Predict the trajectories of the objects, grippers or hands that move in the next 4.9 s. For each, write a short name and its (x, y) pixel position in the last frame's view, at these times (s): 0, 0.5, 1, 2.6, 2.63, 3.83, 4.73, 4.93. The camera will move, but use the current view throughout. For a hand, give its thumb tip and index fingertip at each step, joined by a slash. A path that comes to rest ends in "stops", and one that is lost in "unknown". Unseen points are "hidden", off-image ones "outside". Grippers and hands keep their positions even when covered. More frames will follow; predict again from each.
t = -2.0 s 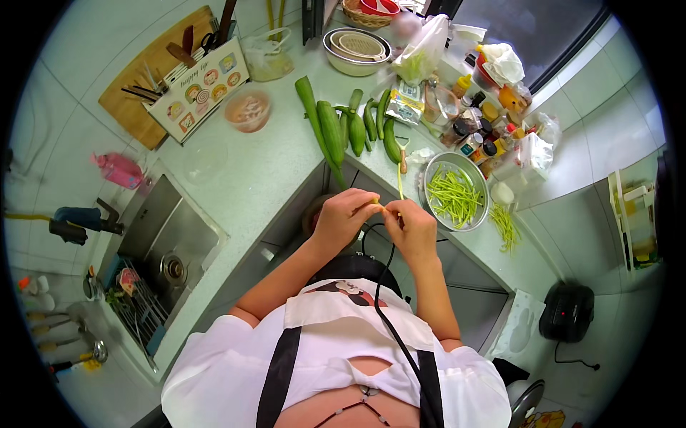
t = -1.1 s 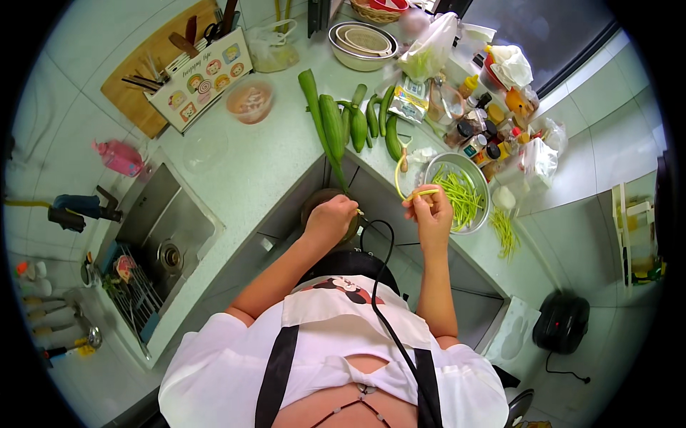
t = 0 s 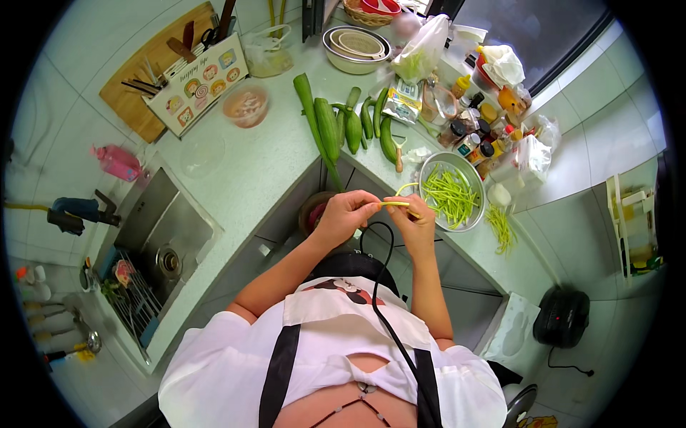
thin green vegetable stem: (399, 202) (401, 206) (399, 213) (397, 198) (397, 198) (395, 187) (463, 197) (472, 189)
left hand: (377, 207)/(378, 208) (371, 205)/(370, 203) (373, 209)/(376, 199) (366, 206)/(368, 196) (366, 206)/(368, 195) (367, 210)/(367, 204) (371, 220)/(368, 216) (357, 216)/(350, 213)
right hand: (387, 208)/(386, 198) (406, 207)/(405, 204) (401, 218)/(402, 217) (379, 212)/(383, 208) (379, 212)/(383, 209) (376, 203)/(379, 200) (452, 196)/(454, 200) (463, 195)/(465, 197)

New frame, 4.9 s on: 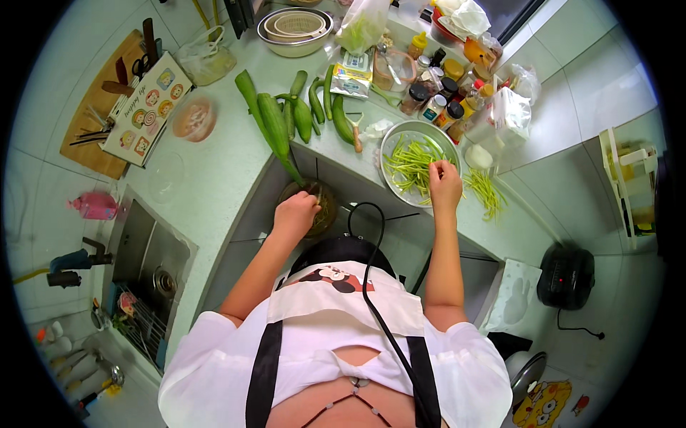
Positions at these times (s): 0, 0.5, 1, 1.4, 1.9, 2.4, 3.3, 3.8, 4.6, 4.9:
thin green vegetable stem: (442, 158) (441, 153) (386, 179) (396, 191) (380, 168) (366, 192) (376, 188) (385, 182) (372, 195) (374, 200)
left hand: (320, 209)/(313, 208) (310, 205)/(300, 207) (353, 198)/(363, 205) (351, 200)/(351, 193) (333, 191)/(334, 186) (340, 191)/(339, 187) (328, 180)/(333, 178) (317, 195)/(312, 186) (368, 185)/(363, 177) (368, 184)/(364, 180)
right hand: (433, 167)/(436, 169) (457, 160)/(450, 155) (444, 163)/(435, 156) (444, 168)/(430, 156) (402, 181)/(404, 163) (361, 192)/(363, 187) (367, 186)/(369, 180) (373, 182)/(372, 175) stops

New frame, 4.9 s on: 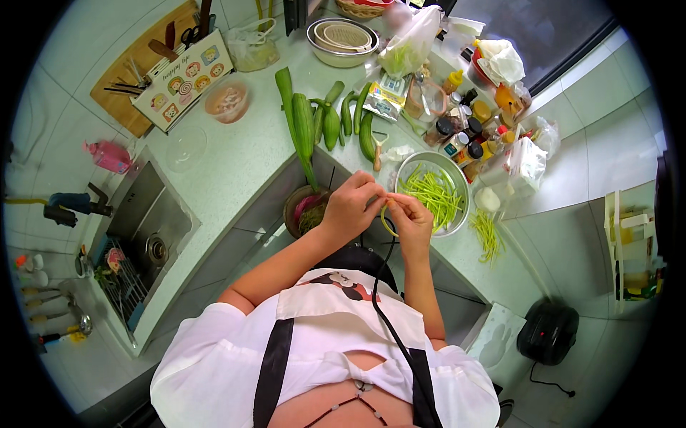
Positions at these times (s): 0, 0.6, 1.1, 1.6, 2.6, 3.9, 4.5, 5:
thin green vegetable stem: (384, 216) (408, 198) (381, 191) (374, 185) (361, 202) (373, 189) (378, 195) (377, 201)
left hand: (382, 200)/(379, 195) (323, 205)/(315, 204) (334, 200)/(339, 195) (347, 201)/(349, 192) (359, 193)/(352, 181) (348, 193)/(352, 183) (352, 194)/(357, 188) (360, 206)/(364, 206)
right hand: (390, 203)/(388, 196) (447, 193)/(443, 186) (421, 189)/(416, 182) (403, 195)/(401, 188) (372, 215)/(370, 207) (393, 206)/(394, 203) (390, 201)/(393, 200) (391, 206)/(393, 213)

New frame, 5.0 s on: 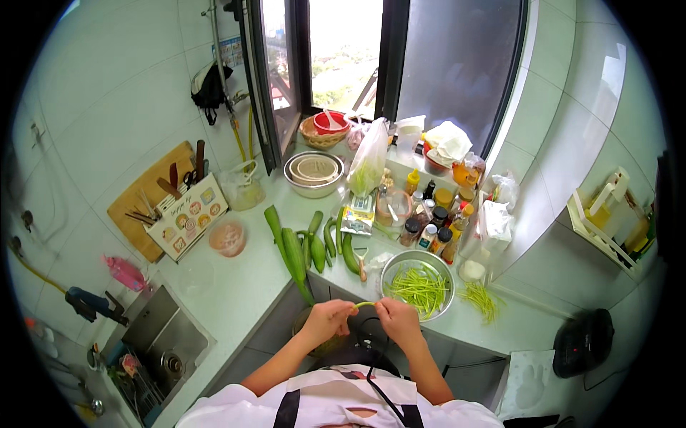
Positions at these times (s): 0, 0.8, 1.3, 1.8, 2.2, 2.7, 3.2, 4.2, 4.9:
thin green vegetable stem: (364, 304) (375, 313) (364, 306) (353, 305) (354, 309) (352, 313) (348, 315) (354, 306) (356, 316)
left hand: (351, 311)/(354, 310) (359, 327)/(365, 322) (351, 316)/(351, 312) (341, 299)/(344, 296) (350, 303)/(347, 294) (347, 304)/(347, 297) (342, 305)/(342, 303) (341, 306)/(342, 299) (353, 312)/(353, 308)
right hand: (376, 305)/(381, 311) (383, 299)/(387, 308) (376, 304)/(374, 306) (362, 318)/(362, 315) (362, 317)/(364, 314) (357, 319)/(360, 317) (353, 318)/(357, 317) (362, 311)/(364, 312) (358, 323)/(362, 322)

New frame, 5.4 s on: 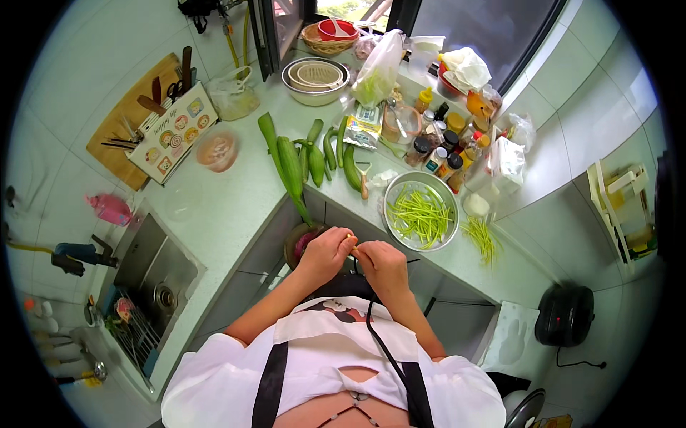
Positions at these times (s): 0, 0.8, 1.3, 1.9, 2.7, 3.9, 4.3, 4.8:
thin green vegetable stem: (353, 245) (361, 232) (353, 233) (353, 231) hidden hidden hidden hidden
thin green vegetable stem: hidden hidden hidden hidden hidden hidden (458, 220) (409, 215)
left hand: (353, 239)/(351, 238) (348, 230)/(351, 235) (342, 228)/(344, 219) (343, 228)/(346, 221) (327, 247)/(328, 236) (419, 242)/(419, 238) (428, 231)/(431, 219) (382, 210)/(383, 202)
right hand: (355, 252)/(362, 252) (369, 238)/(371, 236) (361, 241)/(360, 239) (356, 243)/(355, 236) (415, 264)/(414, 259) (474, 244)/(476, 242) (476, 238)/(479, 234) (422, 227)/(424, 220)

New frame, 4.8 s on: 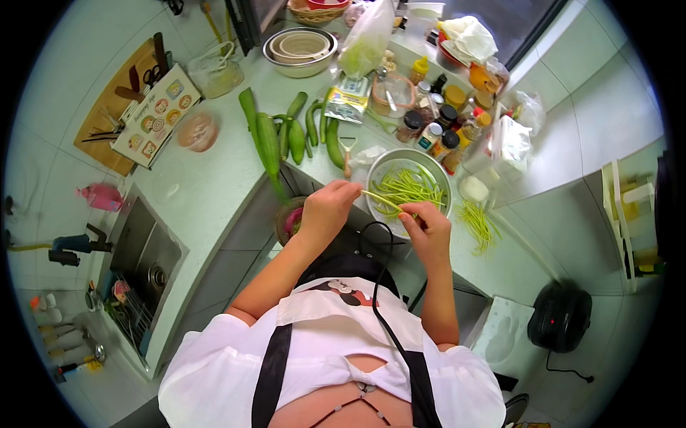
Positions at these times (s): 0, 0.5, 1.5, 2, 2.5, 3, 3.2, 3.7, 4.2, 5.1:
thin green vegetable stem: (386, 201) (328, 195) (319, 192) (358, 178) (352, 195) (342, 211) (340, 210) (315, 206) (313, 207) (409, 209)
left hand: (355, 194)/(357, 186) (315, 184)/(318, 169) (306, 197)/(313, 187) (298, 225)/(297, 220) (317, 214)/(319, 207) (318, 220)/(319, 215) (315, 218)/(317, 213) (294, 191)/(299, 187) (293, 188)/(302, 186) (293, 222)/(290, 221)
right hand: (401, 215)/(403, 208) (338, 207)/(339, 200) (331, 203)/(331, 196) (354, 183)/(351, 181) (346, 200)/(344, 197) (343, 208)/(344, 201) (345, 205)/(345, 201) (330, 225)/(333, 222) (324, 219)/(326, 216) (402, 207)/(404, 204)

